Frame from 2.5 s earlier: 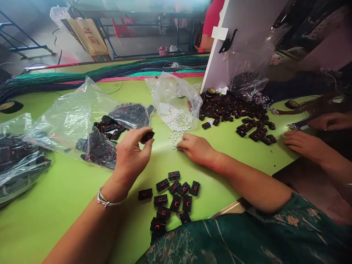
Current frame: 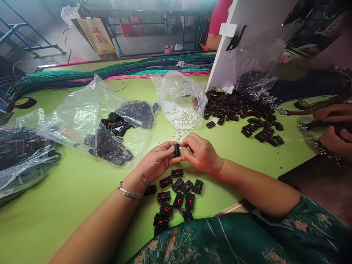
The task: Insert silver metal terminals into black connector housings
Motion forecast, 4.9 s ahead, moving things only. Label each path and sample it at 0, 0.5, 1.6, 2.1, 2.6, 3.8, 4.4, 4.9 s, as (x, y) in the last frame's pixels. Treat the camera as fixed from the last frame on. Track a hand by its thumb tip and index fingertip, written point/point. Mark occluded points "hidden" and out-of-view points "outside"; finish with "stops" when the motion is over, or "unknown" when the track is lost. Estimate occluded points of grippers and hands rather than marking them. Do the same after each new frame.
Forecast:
black connector housing with red clip: (177, 150) (177, 151) (167, 141) (168, 142) (178, 149) stops
left hand: (178, 148)/(179, 146) (179, 148)/(182, 146) (167, 139)/(167, 135) (169, 140)/(171, 134) (178, 147)/(181, 141) (179, 148)/(178, 142) (182, 152)/(180, 147) (180, 150)/(178, 144)
right hand: (185, 147)/(184, 151) (184, 150)/(183, 153) (187, 140)/(184, 141) (183, 147)/(183, 149) (181, 145)/(180, 147) (180, 146)/(181, 148) (181, 149)/(183, 152) (181, 147)/(182, 148)

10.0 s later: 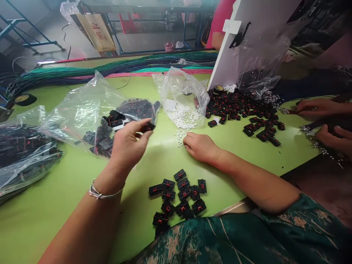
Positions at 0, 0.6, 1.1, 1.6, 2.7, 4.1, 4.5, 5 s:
black connector housing with red clip: (147, 127) (170, 139) (168, 141) (171, 144) (169, 142) (177, 147) (169, 137) (172, 142)
left hand: (153, 133)/(153, 121) (174, 145)/(173, 133) (168, 143)/(171, 134) (175, 149)/(177, 139) (168, 139)/(171, 133) (178, 149)/(180, 137) (171, 139)/(171, 129) (172, 143)/(174, 134)
right hand: (187, 144)/(187, 146) (186, 147)/(185, 146) (184, 146)/(184, 148) (188, 144)/(187, 146) (183, 146)/(182, 147) (179, 146)/(183, 141) (182, 138)/(184, 140) (182, 143)/(183, 145)

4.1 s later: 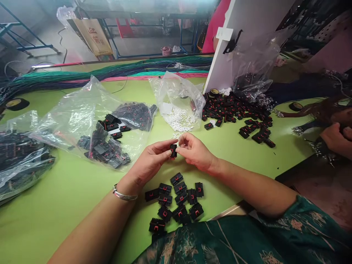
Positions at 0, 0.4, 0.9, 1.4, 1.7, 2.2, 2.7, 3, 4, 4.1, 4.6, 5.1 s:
black connector housing with red clip: (173, 150) (165, 140) (169, 145) (173, 149) (174, 149) (174, 150) (174, 148) (174, 148) (175, 149) (174, 149) (175, 148) (177, 151)
left hand: (174, 152)/(177, 141) (167, 143)/(167, 133) (169, 147)/(170, 137) (173, 150)/(175, 136) (175, 151)/(176, 134) (174, 151)/(176, 134) (174, 151)/(174, 133) (174, 150)/(174, 139) (178, 151)/(176, 144) (178, 153)/(177, 144) (177, 150)/(176, 142) (180, 154)/(181, 147)
right hand: (176, 150)/(180, 144) (179, 141)/(181, 144) (179, 147)/(180, 148) (176, 143)/(177, 146) (174, 145)/(176, 147) (174, 147)/(176, 148) (176, 144)/(176, 143) (175, 146)/(178, 149) (178, 147)/(180, 150) (178, 149)/(180, 150) (178, 146)/(180, 150) (180, 153)/(183, 153)

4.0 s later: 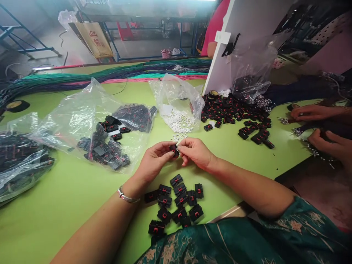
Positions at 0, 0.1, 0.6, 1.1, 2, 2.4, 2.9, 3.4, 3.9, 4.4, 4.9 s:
black connector housing with red clip: (174, 150) (174, 150) (175, 150) (177, 152) (176, 152) (176, 151) (172, 149) (182, 174) (185, 172) stops
black connector housing with red clip: hidden hidden hidden hidden hidden hidden hidden (120, 131) (126, 131) (159, 144) (164, 148)
left hand: (177, 152)/(176, 145) (178, 154)/(177, 146) (176, 151)/(176, 143) (179, 155)/(180, 149) (179, 154)/(178, 146) (176, 154)/(177, 144) (176, 154)/(176, 140) (125, 140)/(125, 139) (128, 130)/(133, 127) (162, 143)/(165, 135) (167, 144)/(169, 142)
right hand: (177, 148)/(179, 151) (178, 150)/(180, 151) (178, 147)/(180, 151) (180, 155)/(183, 154) (179, 152)/(183, 153) (177, 150)/(180, 153) (174, 150)/(175, 149) (177, 170)/(178, 171) (177, 148)/(178, 151) (179, 145)/(180, 148) (178, 146)/(178, 148)

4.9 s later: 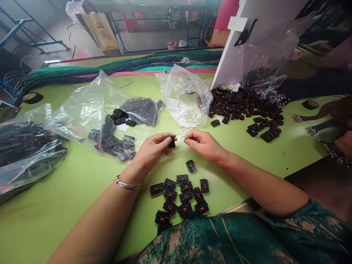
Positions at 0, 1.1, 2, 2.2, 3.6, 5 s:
black connector housing with red clip: (171, 142) (181, 145) (182, 147) (182, 147) (172, 137) (179, 143)
left hand: (174, 138)/(175, 136) (183, 148)/(182, 135) (183, 146)/(183, 140) (184, 146)/(184, 141) (172, 136)/(170, 131) (180, 144)/(179, 136)

